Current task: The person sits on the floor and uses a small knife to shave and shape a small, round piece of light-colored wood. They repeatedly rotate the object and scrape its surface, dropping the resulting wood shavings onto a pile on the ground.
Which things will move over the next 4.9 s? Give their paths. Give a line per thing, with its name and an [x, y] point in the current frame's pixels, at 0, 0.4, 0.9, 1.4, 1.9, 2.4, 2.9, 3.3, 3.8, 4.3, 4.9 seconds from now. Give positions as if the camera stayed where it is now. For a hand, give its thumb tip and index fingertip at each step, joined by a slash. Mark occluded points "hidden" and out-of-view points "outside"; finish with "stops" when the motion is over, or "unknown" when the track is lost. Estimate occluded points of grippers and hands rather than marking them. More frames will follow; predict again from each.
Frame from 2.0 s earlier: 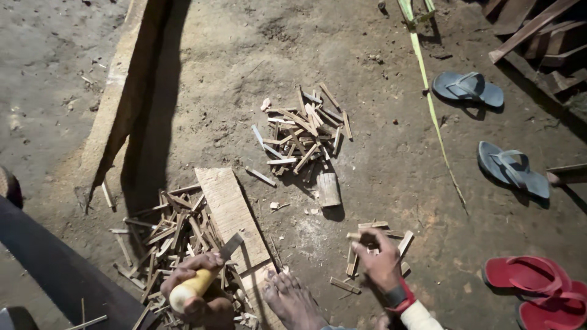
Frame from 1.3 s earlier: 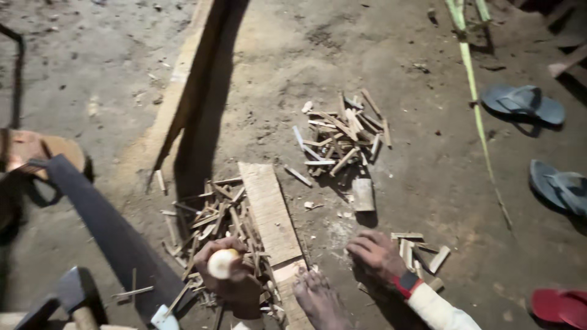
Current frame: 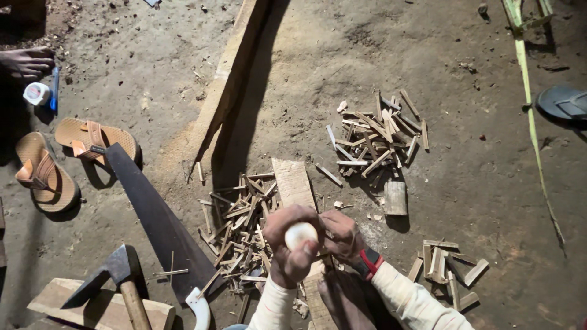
chisel with pale wooden handle: [301, 237] [311, 271] [297, 269] [293, 237] [301, 225] [305, 229] [296, 224] [316, 227] [292, 226] [303, 233] [303, 230]
left hand: [316, 236]/[318, 216] [322, 280]/[327, 257] [304, 284]/[312, 261] [303, 246]/[310, 228] [314, 226]/[317, 212] [316, 232]/[316, 211] [302, 225]/[313, 209] [316, 235]/[312, 206] [300, 227]/[299, 210] [312, 229]/[314, 215] [314, 224]/[310, 211]
right hand: [313, 237]/[314, 221] [318, 236]/[315, 224] [309, 226]/[304, 210] [306, 221]/[302, 210] [307, 223]/[302, 209] [317, 224]/[311, 207] [308, 222]/[305, 205] [308, 225]/[306, 204] [310, 219]/[306, 202] [301, 225]/[303, 208] [308, 231]/[321, 191]

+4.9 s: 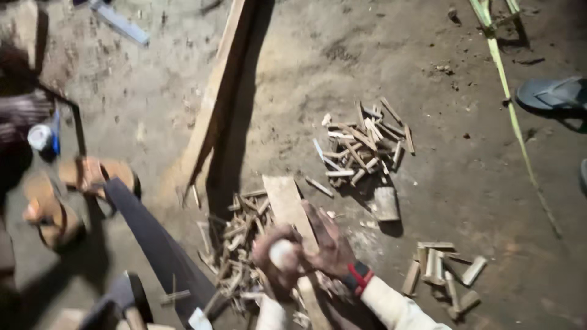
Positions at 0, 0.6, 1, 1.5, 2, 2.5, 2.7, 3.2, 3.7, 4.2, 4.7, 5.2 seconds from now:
chisel with pale wooden handle: [283, 253] [274, 236] [252, 277] [272, 226] [269, 228] [258, 251] [261, 236] [256, 239] [249, 230] [241, 217] [248, 214] [261, 220]
small wooden peg: hidden hidden hidden hidden hidden [341, 231] [337, 231] [315, 251] [306, 236] [302, 232] [296, 234] hidden
split-off wood sliver: hidden hidden [339, 215] [398, 266] stops
left hand: [294, 246]/[290, 232] [286, 229]/[285, 216] [268, 268]/[274, 249] [281, 218]/[283, 216] [280, 218]/[281, 216] [257, 243]/[263, 237] [273, 235]/[259, 221] [270, 230]/[257, 218] [261, 225]/[248, 210] [254, 207]/[241, 199] [261, 203]/[252, 196] [279, 207]/[269, 200]
right hand: [298, 250]/[305, 209] [348, 210]/[376, 183] [347, 216]/[366, 190] [325, 255]/[322, 244] [312, 266]/[303, 260] [350, 226]/[349, 211] [345, 224]/[341, 213] [306, 234]/[304, 226] [302, 226]/[300, 216] [301, 226]/[295, 213] [302, 235]/[294, 224] [300, 240]/[300, 230]

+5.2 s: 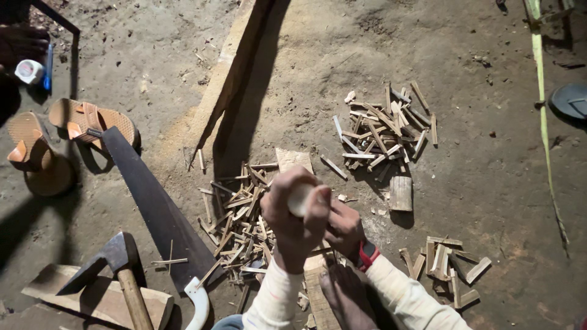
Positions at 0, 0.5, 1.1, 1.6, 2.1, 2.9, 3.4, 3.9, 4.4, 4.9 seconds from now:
chisel with pale wooden handle: [301, 200] [307, 195] [310, 213] [294, 231] [267, 211] [285, 192] [295, 195] [306, 204] [303, 213] [310, 206]
small wooden peg: hidden hidden hidden [326, 210] [314, 208] hidden hidden hidden hidden hidden
left hand: [323, 189]/[311, 178] [326, 181]/[322, 175] [324, 205]/[317, 197] [302, 215]/[299, 211] [282, 195]/[275, 190] [301, 178]/[293, 174] [310, 182]/[301, 176] [326, 193]/[320, 185] [317, 204]/[309, 196] [322, 199]/[316, 190]
right hand: [316, 223]/[317, 212] [318, 227]/[317, 213] [322, 226]/[321, 213] [327, 198]/[328, 186] [318, 207]/[313, 194] [323, 219]/[313, 206] [319, 221]/[315, 209] [316, 225]/[317, 212] [316, 223]/[318, 209] [321, 204]/[322, 195]

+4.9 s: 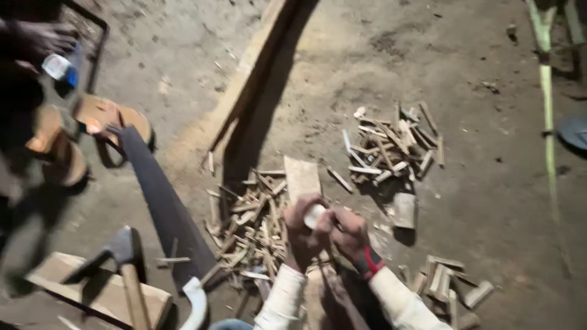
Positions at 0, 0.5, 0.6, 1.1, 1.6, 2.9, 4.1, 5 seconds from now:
chisel with pale wooden handle: [315, 216] [279, 233] [275, 239] [268, 248] [294, 238] [281, 261] outside outside
small wooden peg: hidden [331, 210] [335, 210] [421, 177] hidden hidden hidden hidden
small flat wood piece: hidden hidden hidden hidden hidden [372, 251] outside outside
left hand: [327, 210]/[321, 200] [280, 226]/[282, 219] [274, 233]/[275, 225] [261, 249]/[259, 235] [262, 233]/[282, 232] [303, 249]/[282, 243] outside outside
right hand: [325, 216]/[326, 207] [341, 202]/[341, 200] [345, 205]/[343, 200] [433, 190]/[441, 176] [490, 265]/[495, 252] [376, 253]/[382, 246] outside outside/[406, 314]

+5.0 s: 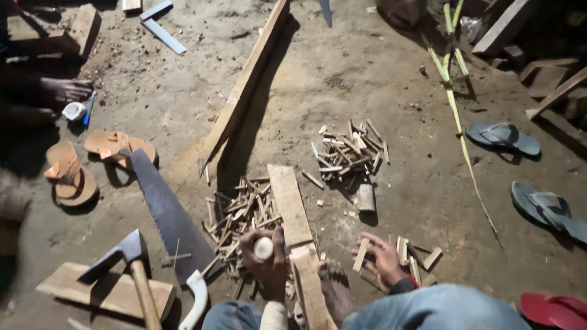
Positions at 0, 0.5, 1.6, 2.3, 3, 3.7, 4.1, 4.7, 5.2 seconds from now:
chisel with pale wooden handle: [264, 248] [267, 210] [286, 155] [288, 154] [292, 159] [291, 156] [290, 163] [276, 159] [264, 167]
small flat wood piece: [360, 255] [301, 198] [302, 190] [304, 189] [307, 190] hidden hidden [295, 184] [297, 186]
left hand: [278, 230]/[265, 235] [273, 204]/[262, 202] [294, 146]/[294, 148] [297, 144]/[297, 145] [301, 150]/[299, 146] [300, 147]/[300, 142] [303, 151]/[301, 149] [287, 154]/[274, 152] [272, 160]/[257, 161]
right hand: [362, 236]/[357, 225] [297, 193]/[296, 184] [300, 192]/[298, 180] [297, 190]/[298, 182] [298, 189]/[299, 184] [296, 182]/[296, 177] [296, 185]/[294, 177] [301, 187]/[295, 176] [303, 180]/[298, 173]

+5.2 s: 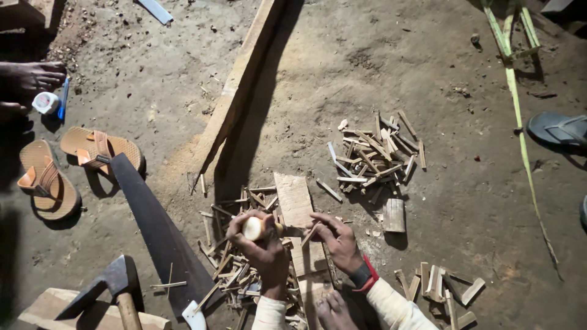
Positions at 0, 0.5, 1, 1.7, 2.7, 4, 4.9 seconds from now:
chisel with pale wooden handle: [260, 228] [230, 240] [258, 223] [278, 213] [308, 238] [269, 224] [297, 223]
left hand: [271, 217]/[249, 216] [249, 224]/[218, 231] [279, 216]/[257, 195] [296, 203]/[284, 198] [327, 223]/[320, 216] [284, 210]/[277, 207] [317, 208]/[310, 205]
right hand: [318, 226]/[311, 214] [323, 226]/[320, 213] [312, 233]/[309, 224] [312, 241]/[309, 232] [315, 246]/[311, 235] [314, 236]/[309, 226] [314, 248]/[313, 235]

